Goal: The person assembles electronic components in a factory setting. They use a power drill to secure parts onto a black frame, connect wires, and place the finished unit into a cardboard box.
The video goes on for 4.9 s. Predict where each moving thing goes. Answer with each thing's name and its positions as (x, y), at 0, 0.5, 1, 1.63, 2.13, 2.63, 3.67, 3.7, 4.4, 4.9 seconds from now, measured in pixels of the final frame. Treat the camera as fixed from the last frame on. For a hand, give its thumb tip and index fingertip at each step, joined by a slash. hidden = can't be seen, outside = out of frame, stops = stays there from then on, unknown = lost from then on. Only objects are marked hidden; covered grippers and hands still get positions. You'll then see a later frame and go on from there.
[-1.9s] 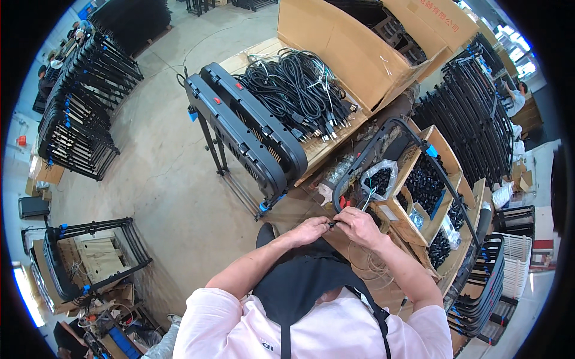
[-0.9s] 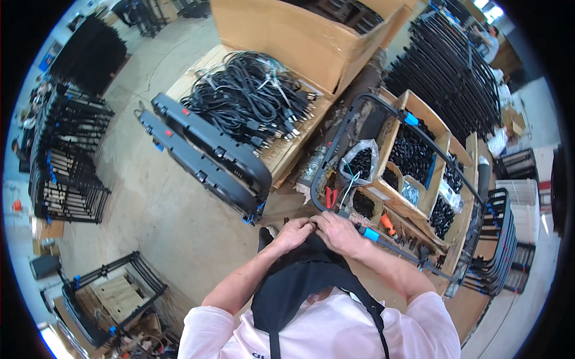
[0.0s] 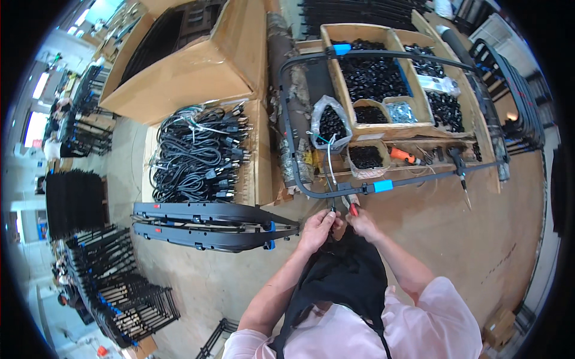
red-handled pliers: (349, 206) (348, 226) (348, 223) (353, 227) (340, 230) (338, 229) (339, 224) (342, 222) (334, 183) (329, 177)
black power cord with colored wire ends: (333, 210) (328, 220) (333, 225) (329, 195) (330, 199) (329, 197) (324, 216) (326, 215) (330, 210) (327, 215)
left hand: (332, 214)/(338, 215) (329, 208)/(335, 211) (328, 207)/(333, 212) (321, 176)/(310, 176) (329, 170)/(320, 174) (331, 164)/(321, 168) (327, 164)/(318, 167) (327, 164)/(318, 167) (322, 164)/(314, 171) (324, 163)/(313, 166)
right hand: (347, 214)/(350, 214) (349, 238)/(355, 214) (350, 241)/(352, 211) (348, 244)/(349, 210) (335, 239)/(340, 212) (333, 236)/(339, 210) (336, 236)/(339, 210) (339, 235)/(343, 210) (326, 198)/(332, 197) (325, 191)/(327, 190)

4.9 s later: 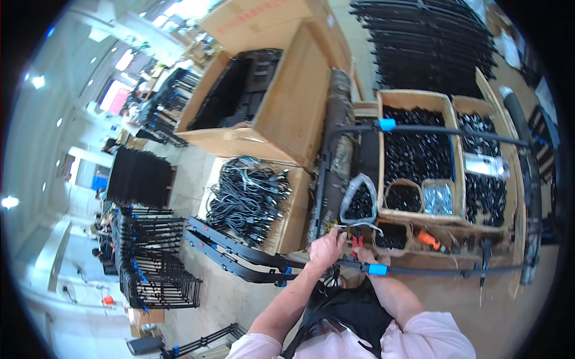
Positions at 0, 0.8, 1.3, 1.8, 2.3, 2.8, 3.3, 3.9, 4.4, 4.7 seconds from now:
black vented plastic cover: hidden (224, 89) (194, 71) (322, 155) (341, 193) (337, 192) stops
orange power screwdriver: (429, 240) (429, 240) (429, 240) (429, 240) (429, 240) (429, 240) (429, 240) (428, 240) (445, 244) (445, 269)
left hand: (345, 235)/(337, 233) (209, 111)/(204, 109) (179, 90)/(178, 97) (302, 214)/(307, 211) (321, 240)/(313, 229) (320, 242)/(313, 230) (372, 284)/(374, 280) (398, 247)/(398, 231) (394, 248)/(393, 242) (396, 235)/(397, 235)
right hand: (354, 252)/(358, 251) (416, 294)/(419, 292) (391, 291)/(395, 283) (336, 169)/(336, 165) (352, 204)/(351, 203) (348, 207)/(350, 207) (419, 280)/(415, 285) (426, 237)/(421, 240) (442, 240)/(439, 239) (444, 265)/(441, 261)

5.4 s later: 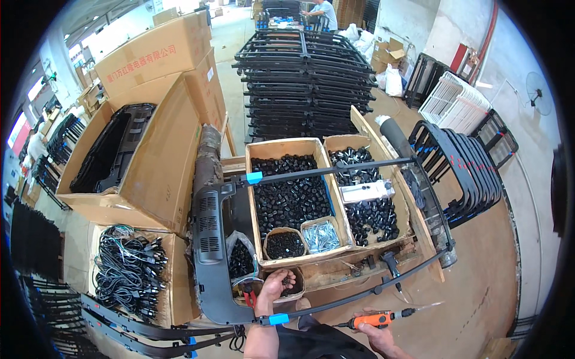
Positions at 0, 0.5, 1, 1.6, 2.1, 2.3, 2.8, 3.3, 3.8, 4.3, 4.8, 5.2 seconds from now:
orange power screwdriver: (373, 320) (375, 316) (329, 307) (265, 289) (214, 256) (202, 242) (190, 240) (190, 245) (229, 269) (282, 316) (296, 331) (283, 330)
handful of small black screws: (287, 280) (278, 307) (266, 337) (245, 295) (227, 274) (229, 277) (232, 278) (233, 285) (233, 292) (264, 320) (272, 328) (268, 336)
left hand: (286, 270)/(291, 273) (282, 294)/(289, 292) (258, 326)/(265, 325) (233, 281)/(240, 280) (213, 262)/(223, 260) (216, 266)/(227, 263) (223, 268)/(231, 265) (225, 264)/(234, 264) (222, 277)/(231, 279) (249, 307)/(258, 306) (261, 315)/(269, 315) (258, 323)/(268, 323)
right hand: (361, 326)/(366, 311) (353, 321)/(359, 299) (312, 315)/(307, 291) (260, 296)/(255, 270) (213, 265)/(212, 239) (200, 253)/(201, 229) (191, 253)/(189, 233) (192, 256)/(186, 241) (227, 280)/(223, 251) (280, 322)/(270, 298) (291, 335)/(285, 312) (280, 333)/(276, 309)

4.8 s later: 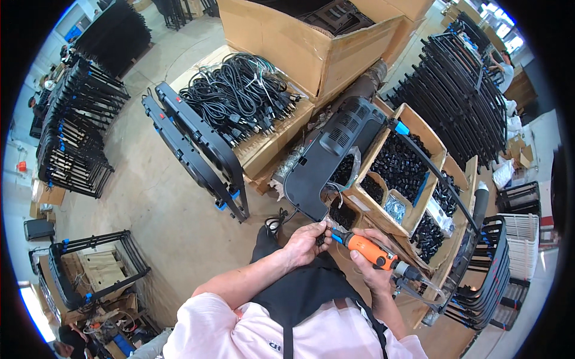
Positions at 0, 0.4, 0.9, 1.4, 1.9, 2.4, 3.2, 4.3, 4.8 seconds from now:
orange power screwdriver: (372, 252) (363, 245) (359, 244) (352, 241) (338, 239) (337, 234) (329, 232) (320, 217) (331, 206)
handful of small black screws: (321, 239) (310, 242) hidden hidden hidden (293, 235) (300, 228) (290, 236) (292, 209)
left hand: (322, 222)/(329, 227) (314, 226)/(321, 232) (319, 203)/(325, 199) (314, 206)/(322, 203) (305, 203)/(308, 207) (301, 218)/(303, 227) (300, 209)/(309, 215) (295, 222)/(304, 227) (295, 190)/(301, 196)
right hand: (353, 254)/(366, 232) (345, 246)/(360, 225) (341, 243)/(355, 224) (333, 240)/(347, 221) (322, 238)/(328, 223) (322, 236)/(328, 218) (310, 231)/(319, 210) (304, 218)/(309, 198) (313, 210)/(324, 187)

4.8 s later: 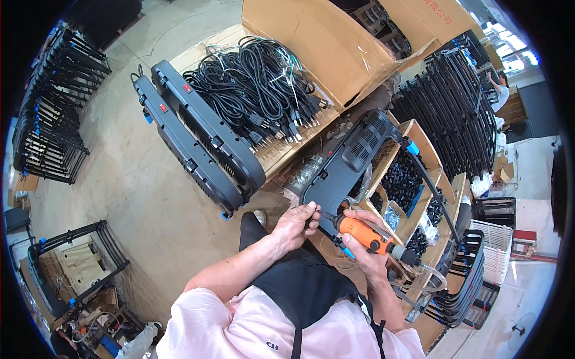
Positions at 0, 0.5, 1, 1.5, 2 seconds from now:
orange power screwdriver: (365, 235) (367, 227) (355, 202) (343, 198) (345, 196)
left hand: (312, 203)/(318, 210) (316, 198)/(323, 204) (317, 208)/(328, 216) stops
right hand: (346, 237)/(358, 214) (346, 228)/(358, 205) (336, 203)/(347, 181) (324, 199)/(328, 185) (326, 201)/(335, 178)

